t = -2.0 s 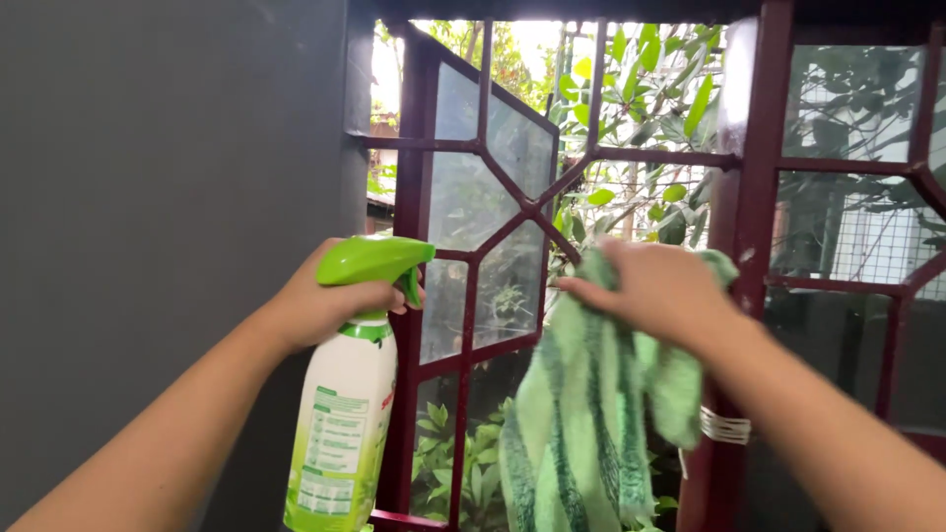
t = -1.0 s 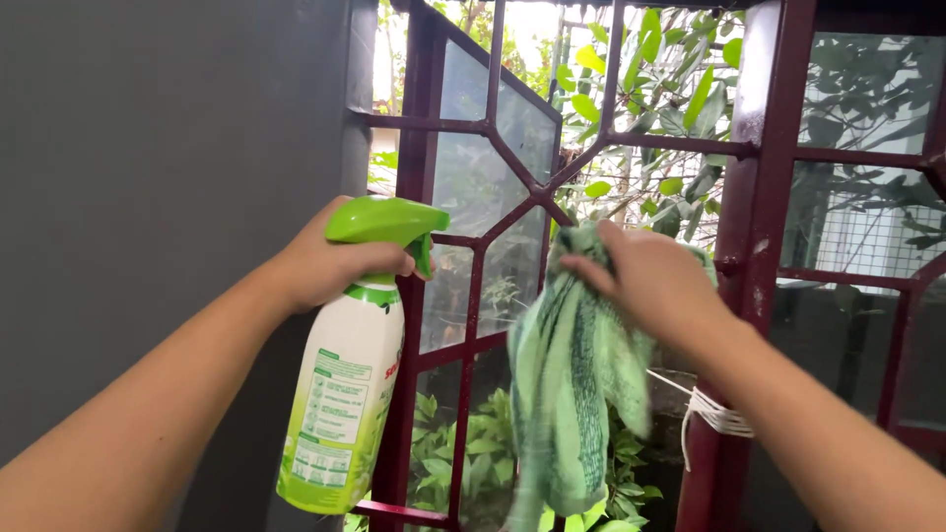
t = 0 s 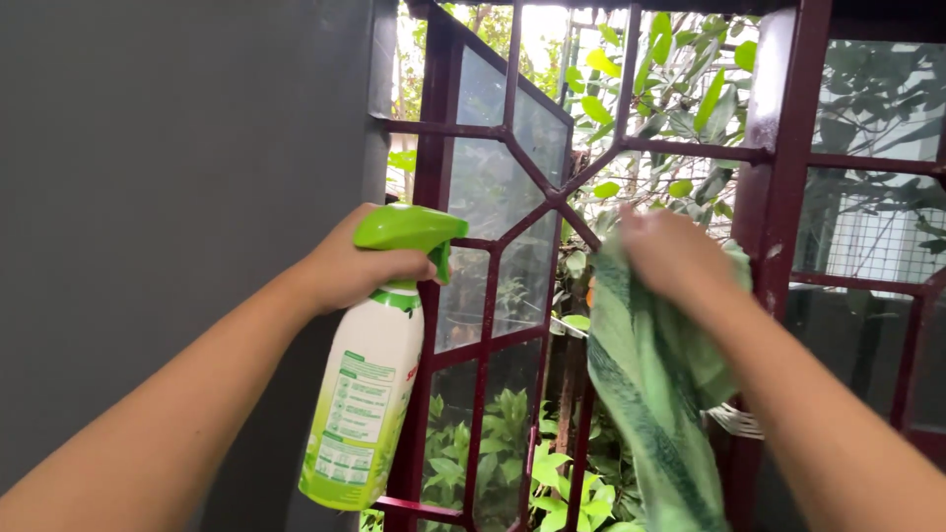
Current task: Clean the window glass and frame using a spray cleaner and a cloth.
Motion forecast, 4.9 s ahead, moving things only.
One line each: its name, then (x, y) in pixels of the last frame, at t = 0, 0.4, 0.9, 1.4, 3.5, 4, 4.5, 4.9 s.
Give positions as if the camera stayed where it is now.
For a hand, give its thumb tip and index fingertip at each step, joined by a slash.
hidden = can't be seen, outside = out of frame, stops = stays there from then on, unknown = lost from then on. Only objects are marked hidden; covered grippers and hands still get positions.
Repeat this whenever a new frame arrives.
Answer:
green and white spray bottle: (370, 359) (372, 360) (372, 359) (379, 355) (331, 352) (383, 374) (377, 368) (487, 306)
green striped cloth: (656, 377) (614, 384) (638, 349) (593, 365) (611, 360) (519, 293) (613, 338) (727, 326)
left hand: (427, 270)/(435, 259) (426, 269)/(436, 260) (426, 270)/(434, 262) (428, 276)/(433, 262) (416, 331)/(419, 313) (427, 285)/(436, 273) (433, 270)/(454, 253) (566, 195)/(557, 192)
right hand: (622, 204)/(632, 246) (620, 245)/(656, 261) (612, 188)/(613, 214) (582, 249)/(614, 259) (594, 273)/(603, 276) (645, 121)/(599, 143) (674, 165)/(655, 197) (889, 63)/(840, 83)

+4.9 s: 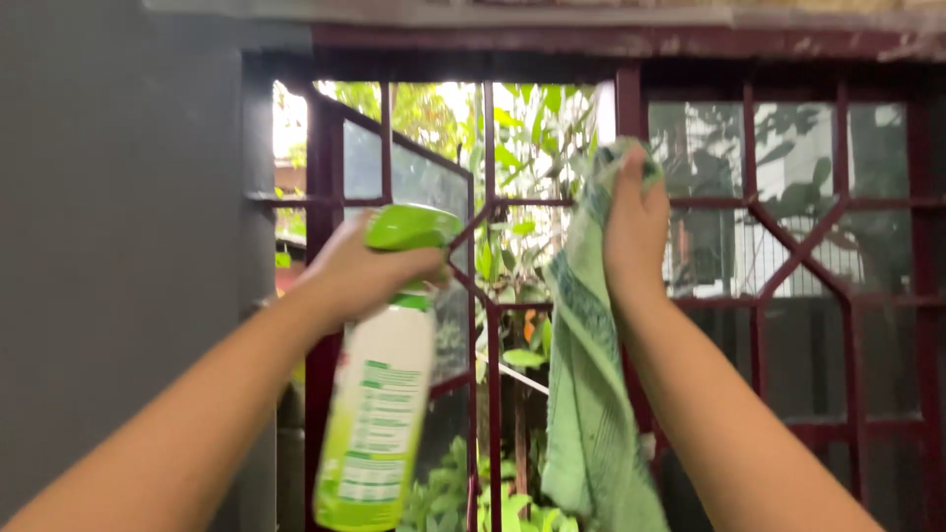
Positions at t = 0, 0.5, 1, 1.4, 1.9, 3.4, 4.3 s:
green and white spray bottle: (383, 372) (451, 340) (367, 330) (277, 336) (263, 336) (277, 332) (270, 336)
green striped cloth: (591, 355) (580, 345) (494, 329) (429, 262) (440, 334) (527, 332) (455, 294)
left hand: (437, 265)/(432, 262) (511, 233)/(501, 240) (427, 217)/(416, 229) (322, 217)/(331, 217) (299, 223)/(312, 223) stops
right hand: (641, 148)/(625, 160) (612, 183)/(593, 194) (489, 136)/(505, 163) (489, 78)/(502, 103) (414, 203)/(426, 196) (493, 155)/(503, 185) (518, 113)/(501, 128)

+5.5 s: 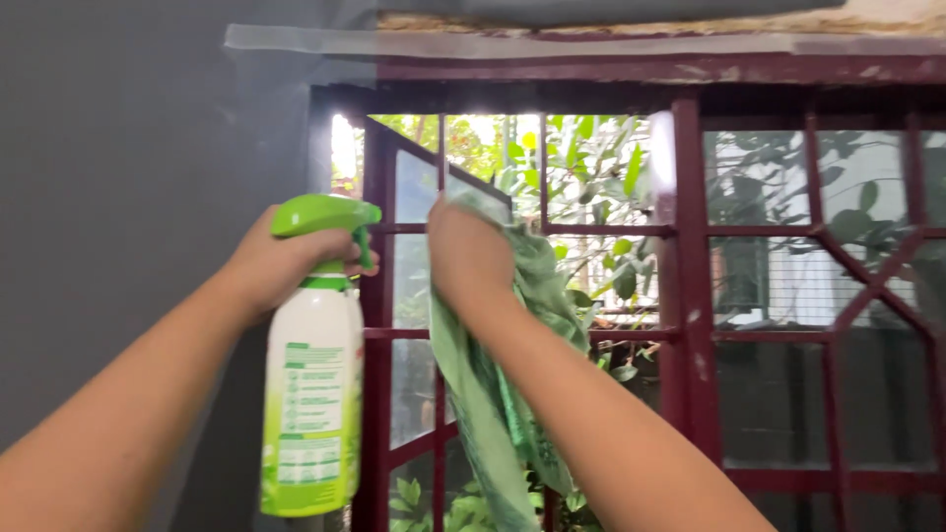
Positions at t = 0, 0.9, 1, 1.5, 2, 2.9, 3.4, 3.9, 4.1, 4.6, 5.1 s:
green and white spray bottle: (315, 359) (319, 366) (310, 375) (311, 365) (331, 352) (348, 332) (340, 333) (353, 334) (367, 325) (356, 335) (358, 334)
green striped cloth: (500, 369) (440, 355) (424, 322) (454, 327) (443, 327) (461, 243) (615, 256) (527, 283) (479, 281) (474, 307) (483, 296)
left hand: (349, 249)/(367, 229) (346, 258)/(362, 247) (351, 256)/(361, 259) (342, 251)/(354, 250) (356, 243)/(366, 244) (384, 225)/(392, 228) (378, 235)/(386, 236) (380, 235)/(387, 238) (387, 226)/(391, 230) (377, 233)/(391, 227) (370, 217)/(356, 227)
right hand: (438, 210)/(452, 228) (436, 152)/(446, 172) (444, 122)/(440, 147) (447, 153)/(423, 168) (480, 136)/(464, 150) (535, 61)/(515, 59) (681, 144)/(680, 156) (547, 81)/(546, 94) (471, 115)/(479, 123) (469, 142)/(460, 171) (392, 199)/(408, 196)

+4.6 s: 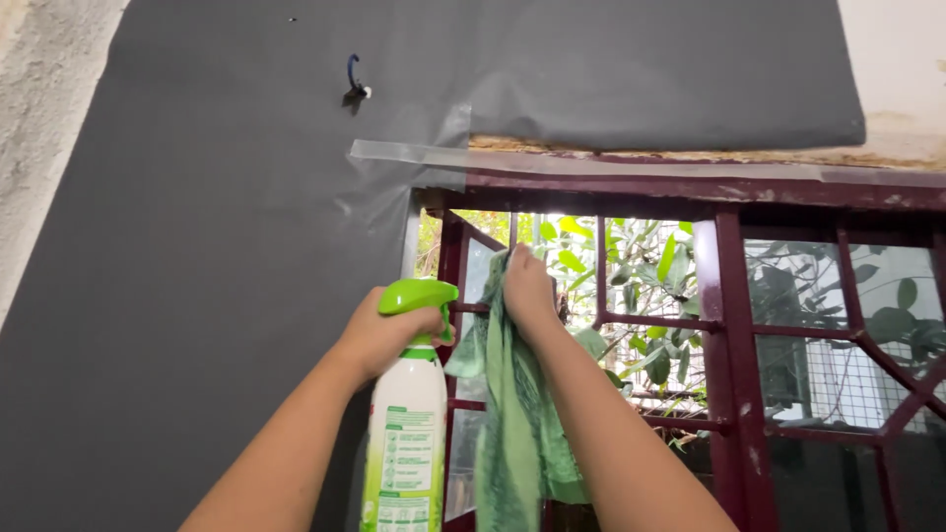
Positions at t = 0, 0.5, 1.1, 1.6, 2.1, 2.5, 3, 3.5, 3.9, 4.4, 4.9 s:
green and white spray bottle: (408, 417) (411, 416) (397, 421) (399, 405) (393, 408) (395, 406) (392, 405) (378, 413) (383, 406) stops
green striped cloth: (517, 396) (530, 388) (508, 428) (530, 447) (493, 453) (535, 438) (504, 492) (487, 516) (500, 481) (607, 441) (531, 466)
left hand: (438, 320)/(450, 315) (435, 306)/(420, 313) (433, 312)/(418, 319) (435, 307)/(422, 313) (434, 307)/(430, 312) (430, 306)/(428, 310) (425, 307)/(419, 310) (426, 318)/(415, 321) (430, 313)/(417, 315) stops
right hand: (524, 239)/(513, 263) (452, 288)/(466, 285) (443, 308)/(444, 291) (499, 320)/(515, 326) (495, 286)/(519, 303) (561, 303)/(560, 306) (427, 384)/(441, 381) (423, 390)/(437, 387) (493, 343)/(503, 353) (526, 254)/(545, 282) (486, 288)/(514, 317)

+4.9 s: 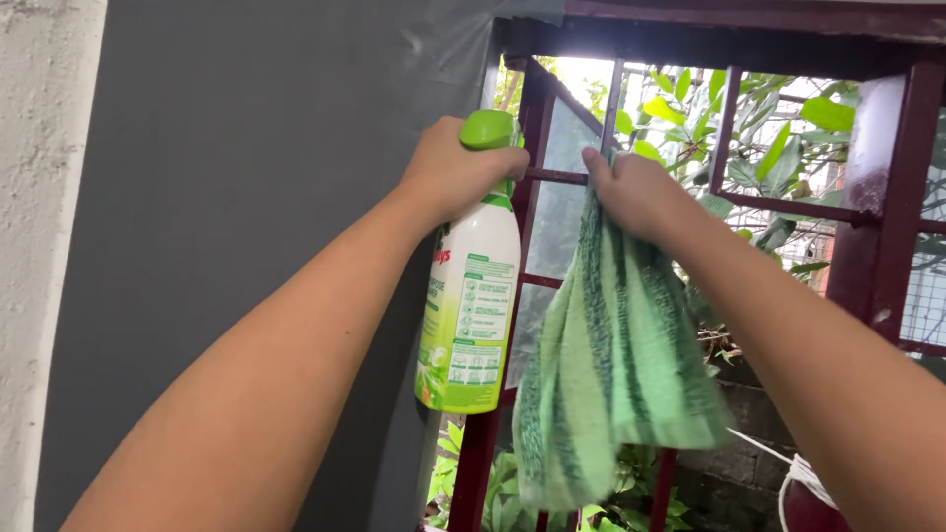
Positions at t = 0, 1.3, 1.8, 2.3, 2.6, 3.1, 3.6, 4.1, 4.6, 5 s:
green and white spray bottle: (471, 266) (459, 270) (464, 271) (465, 271) (465, 272) (466, 280) (458, 290) (458, 295) (464, 309) (489, 414)
green striped cloth: (613, 347) (523, 416) (613, 459) (515, 530) (546, 459) outside (745, 521) outside (637, 491) outside
left hand: (525, 162)/(515, 169) (516, 178)/(506, 182) (513, 182)/(504, 187) (512, 186)/(505, 188) (513, 186)/(502, 189) (514, 197)/(506, 200) (505, 213)/(498, 200) (500, 216)/(494, 207) (507, 230)/(500, 228) (539, 318)/(533, 318)
right hand: (587, 148)/(613, 187) (509, 302)/(510, 301) (614, 314)/(619, 326) (573, 426)/(542, 451) (598, 314)/(567, 327) (572, 474)/(550, 497) (808, 397)/(757, 397) (685, 427)/(633, 451) (692, 312)/(654, 319) (670, 436)/(627, 453)

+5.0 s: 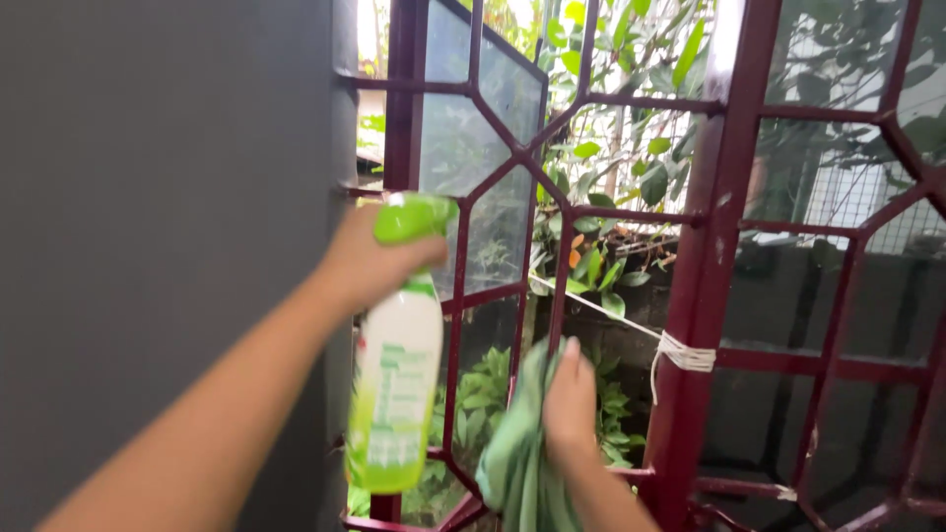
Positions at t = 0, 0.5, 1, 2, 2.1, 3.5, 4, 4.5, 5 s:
green and white spray bottle: (398, 347) (403, 370) (401, 351) (407, 330) (403, 331) (345, 279) stops
green striped cloth: (520, 443) (521, 399) (507, 437) (616, 349) (605, 356) (598, 332) (544, 348) (524, 329) (536, 311)
left hand: (440, 246)/(436, 247) (457, 273)/(447, 264) (444, 258)/(449, 246) (448, 245)/(451, 235) (449, 244)/(454, 229) (384, 175)/(391, 180) (374, 169)/(389, 165) (375, 170)/(382, 178) (386, 171)/(380, 181)
right hand: (575, 338)/(539, 357) (573, 259)/(547, 281) (547, 365)/(522, 387) (560, 154)/(564, 201) (555, 172)/(564, 206) (590, 149)/(586, 185) (585, 184)/(602, 199) (534, 155)/(552, 177) (548, 193)/(557, 181)

